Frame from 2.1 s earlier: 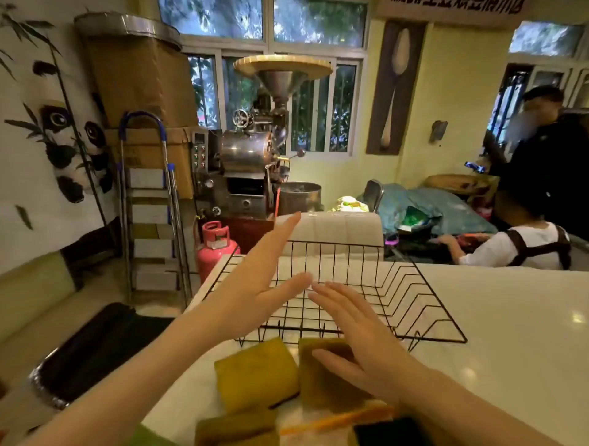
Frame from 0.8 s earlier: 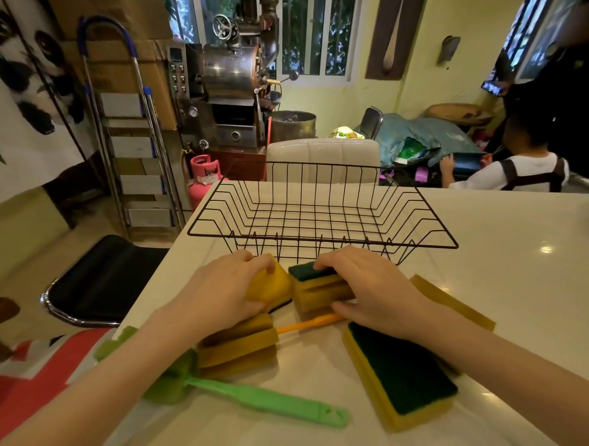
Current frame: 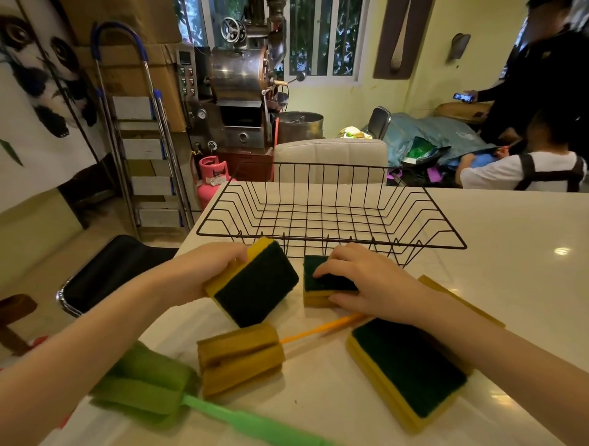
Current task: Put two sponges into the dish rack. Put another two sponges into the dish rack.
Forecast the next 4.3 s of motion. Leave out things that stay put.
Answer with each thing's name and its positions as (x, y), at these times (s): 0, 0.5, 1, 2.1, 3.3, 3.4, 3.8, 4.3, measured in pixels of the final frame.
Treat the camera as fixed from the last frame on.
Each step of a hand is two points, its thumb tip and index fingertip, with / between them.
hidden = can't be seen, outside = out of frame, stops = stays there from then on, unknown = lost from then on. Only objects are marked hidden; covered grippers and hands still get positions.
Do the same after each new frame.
yellow sponge with green scouring pad: (257, 286) (247, 286) (256, 287) (273, 197) (273, 208) stops
yellow sponge with green scouring pad: (329, 280) (327, 281) (330, 283) (313, 196) (305, 206) (305, 205) (311, 211) (311, 211)
right hand: (323, 291)/(303, 266) (318, 299)/(304, 263) (330, 295)/(313, 260) (293, 182)/(319, 177) (302, 198)/(306, 194) (306, 203)/(307, 194) (332, 192)/(327, 181) (440, 282)/(432, 271)

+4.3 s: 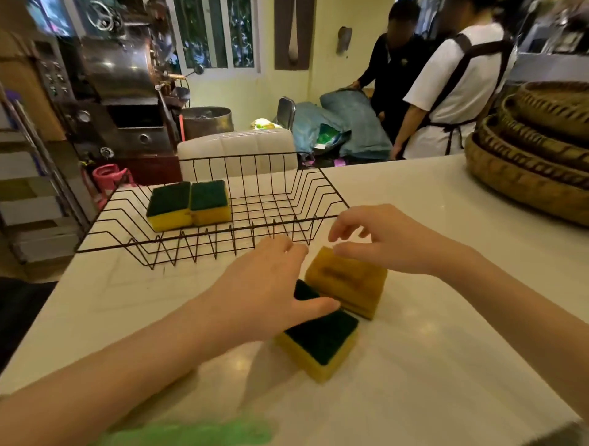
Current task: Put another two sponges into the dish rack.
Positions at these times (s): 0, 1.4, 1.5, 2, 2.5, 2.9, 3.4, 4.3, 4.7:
yellow sponge with green scouring pad: (318, 333) (312, 321) (312, 321) (307, 315) (307, 318) (272, 202) (244, 184) (250, 203) (249, 201)
yellow sponge with green scouring pad: (347, 280) (353, 283) (355, 287) (356, 289) (361, 288) (334, 187) (288, 168) (283, 197) (282, 196)
left hand: (346, 299)/(321, 243) (336, 355)/(326, 285) (335, 353)/(327, 284) (334, 357)/(326, 284) (323, 336)/(327, 284) (278, 214)/(290, 169) (245, 190)/(255, 160) (250, 204)/(259, 183) (252, 205)/(259, 182)
right hand: (326, 246)/(320, 238) (308, 277)/(324, 250) (306, 273)/(328, 252) (381, 322)/(349, 283) (369, 311)/(352, 282) (340, 204)/(323, 176) (289, 185)/(282, 160) (283, 206)/(273, 188) (279, 204)/(273, 189)

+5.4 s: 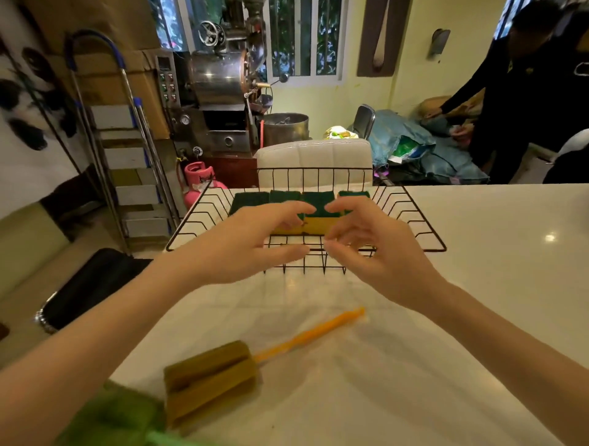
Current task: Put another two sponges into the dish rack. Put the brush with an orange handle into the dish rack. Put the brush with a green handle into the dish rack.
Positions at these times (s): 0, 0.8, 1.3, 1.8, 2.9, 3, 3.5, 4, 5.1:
sponge brush with orange handle: (257, 360) (262, 341) (283, 215) (276, 226) (272, 236) (279, 237) stops
sponge brush with green handle: (138, 430) (138, 430) (138, 430) (138, 430) (138, 430) (138, 430) (138, 430) (138, 430) (292, 216)
left hand: (314, 246)/(324, 204) (259, 357)/(269, 315) (275, 221)/(287, 187) (268, 234)/(273, 216) (268, 233)/(274, 216) (269, 227)/(275, 209) (226, 309)/(242, 229) outside/(168, 373) (273, 234)/(274, 194)
right hand: (322, 244)/(321, 208) (328, 320)/(319, 312) (355, 217)/(347, 212) (320, 226)/(318, 224) (318, 229)/(312, 227) (312, 224)/(305, 215) (242, 294)/(233, 229) outside/(196, 413) (327, 217)/(318, 209)

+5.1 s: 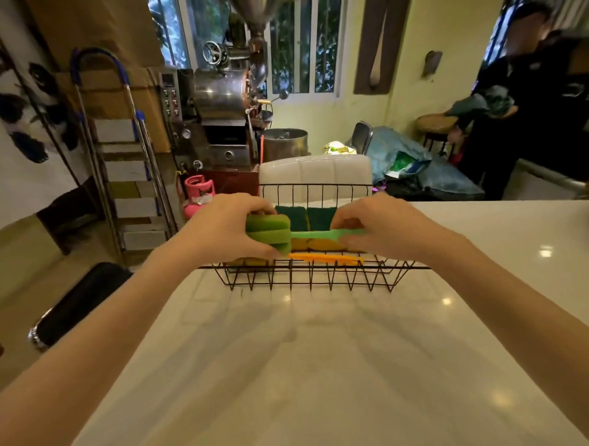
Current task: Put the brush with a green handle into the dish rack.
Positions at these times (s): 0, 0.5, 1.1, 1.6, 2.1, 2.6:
sponge brush with green handle: (304, 235) (310, 210) (343, 178) (326, 230) (329, 263) (324, 274)
left hand: (282, 251)/(283, 211) (294, 209)/(282, 149) (305, 212)/(314, 198) (276, 231)/(289, 224) (292, 256)/(305, 250) (291, 263)/(306, 263)
right hand: (335, 234)/(326, 227) (329, 218)/(327, 212) (323, 190)/(316, 187) (357, 240)/(338, 190) (363, 265)/(352, 240) (357, 273)/(353, 254)

